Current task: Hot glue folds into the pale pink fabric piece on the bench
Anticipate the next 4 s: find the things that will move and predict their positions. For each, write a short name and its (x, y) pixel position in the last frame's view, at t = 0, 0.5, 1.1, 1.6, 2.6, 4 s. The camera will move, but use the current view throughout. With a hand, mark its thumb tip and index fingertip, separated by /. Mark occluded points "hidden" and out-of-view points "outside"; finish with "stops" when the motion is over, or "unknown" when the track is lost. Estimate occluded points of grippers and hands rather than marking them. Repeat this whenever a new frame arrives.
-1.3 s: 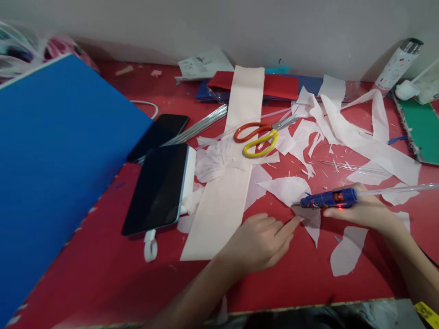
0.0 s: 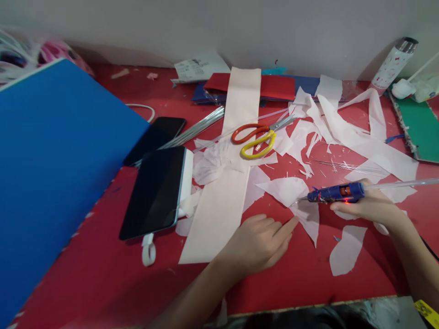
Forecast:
blue hot glue gun: (337, 194) (339, 192) (345, 185) (352, 172) (348, 171) (346, 172)
left hand: (288, 234)/(296, 220) (287, 235)/(297, 220) (287, 234)/(296, 220) (287, 233)/(297, 219) (287, 233)/(297, 219) (280, 192)/(276, 185)
right hand: (331, 204)/(341, 202) (333, 201)/(342, 198) (337, 194)/(346, 196) (344, 180)/(347, 182) (340, 178)/(342, 179) (338, 180)/(340, 180)

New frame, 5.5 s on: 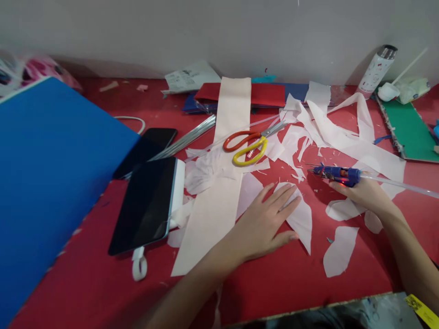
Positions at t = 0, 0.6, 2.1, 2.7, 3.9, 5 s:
left hand: (301, 238)/(301, 201) (300, 250)/(304, 205) (299, 241)/(298, 197) (297, 246)/(301, 203) (295, 241)/(300, 200) (298, 249)/(306, 208)

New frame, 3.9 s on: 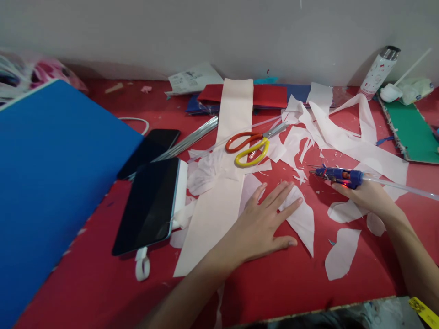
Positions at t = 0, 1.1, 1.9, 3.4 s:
left hand: (296, 243)/(302, 201) (300, 251)/(308, 210) (302, 237)/(302, 240) (306, 240)/(308, 241)

